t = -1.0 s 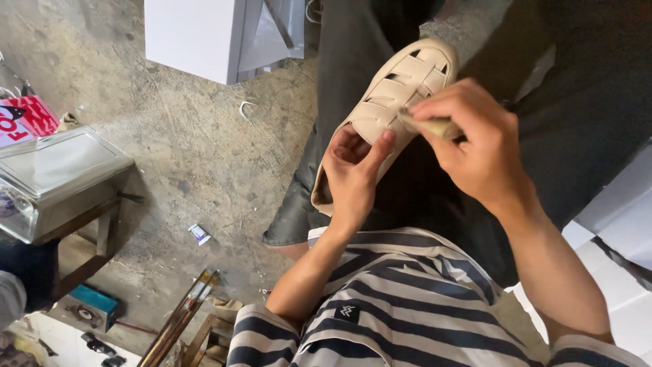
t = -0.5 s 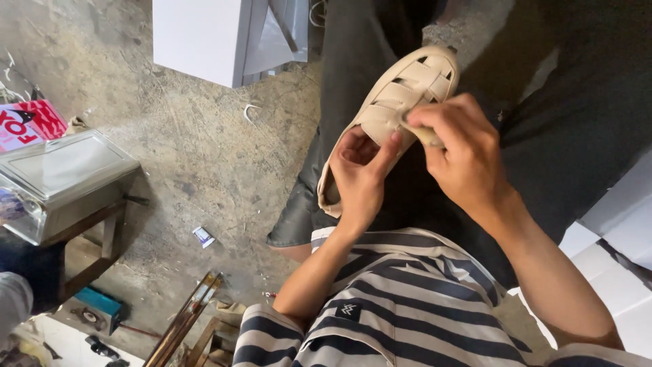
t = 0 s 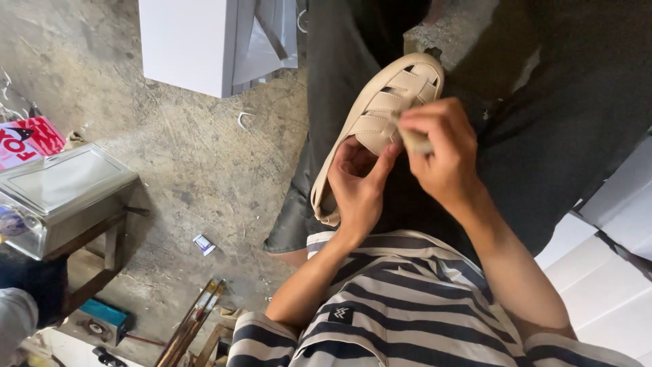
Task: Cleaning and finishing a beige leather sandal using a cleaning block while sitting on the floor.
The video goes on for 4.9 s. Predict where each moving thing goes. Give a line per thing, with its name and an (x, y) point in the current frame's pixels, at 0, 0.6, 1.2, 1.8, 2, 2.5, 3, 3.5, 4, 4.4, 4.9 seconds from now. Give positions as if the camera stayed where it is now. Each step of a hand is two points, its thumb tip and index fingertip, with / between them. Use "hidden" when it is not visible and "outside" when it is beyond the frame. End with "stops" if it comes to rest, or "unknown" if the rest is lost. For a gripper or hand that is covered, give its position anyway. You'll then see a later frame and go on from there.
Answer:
beige leather sandal: (373, 127) (375, 124) (372, 128) (376, 140) (389, 161) (407, 176) (409, 181) (415, 226) (445, 223) (451, 215) (457, 209)
tan rubber cleaning block: (414, 138) (402, 143) (392, 100) (491, 97) (474, 124) (529, 132) (454, 175) (569, 245) (497, 223) (497, 195) (491, 210)
left hand: (402, 145)/(381, 137) (404, 146)/(385, 133) (402, 154)/(388, 136) (415, 185)/(389, 143) (414, 194)/(415, 161) (394, 222)/(401, 204) (416, 204)/(426, 189) (399, 250)/(417, 241) (449, 208)/(450, 213) (455, 202)/(454, 209) (465, 197)/(446, 214)
right hand: (398, 115)/(402, 118) (388, 122)/(393, 123) (388, 104)/(387, 97) (472, 93)/(486, 79) (455, 120)/(466, 105) (509, 132)/(526, 115) (436, 170)/(441, 163) (543, 231)/(575, 227) (468, 226)/(488, 211) (472, 193)/(490, 188) (469, 190)/(480, 200)

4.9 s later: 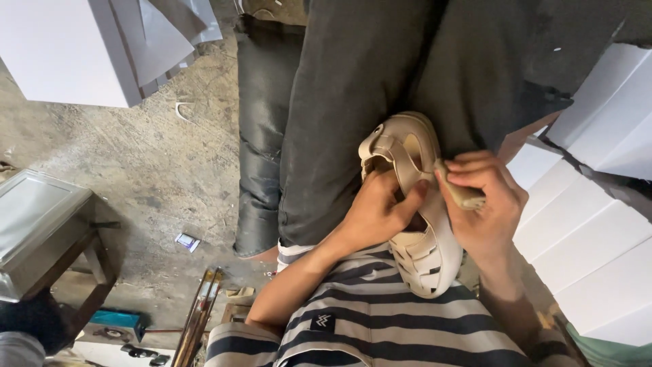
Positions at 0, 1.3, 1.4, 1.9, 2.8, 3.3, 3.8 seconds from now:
beige leather sandal: (420, 202) (407, 220) (402, 223) (405, 234) (423, 247) (417, 251) (448, 289)
tan rubber cleaning block: (461, 190) (548, 236) (539, 236) (522, 229) (559, 279) (477, 280) (583, 317)
left hand: (426, 186)/(408, 209) (401, 244)/(416, 241) (399, 249)/(413, 246) (403, 260)/(411, 261) (439, 290)/(432, 286) (439, 288)/(439, 286) (474, 338)/(463, 327)
right hand: (434, 169)/(446, 181) (520, 221)/(555, 220) (510, 222)/(544, 222) (491, 218)/(524, 215) (521, 266)/(563, 259) (445, 241)/(477, 260) (556, 305)/(607, 298)

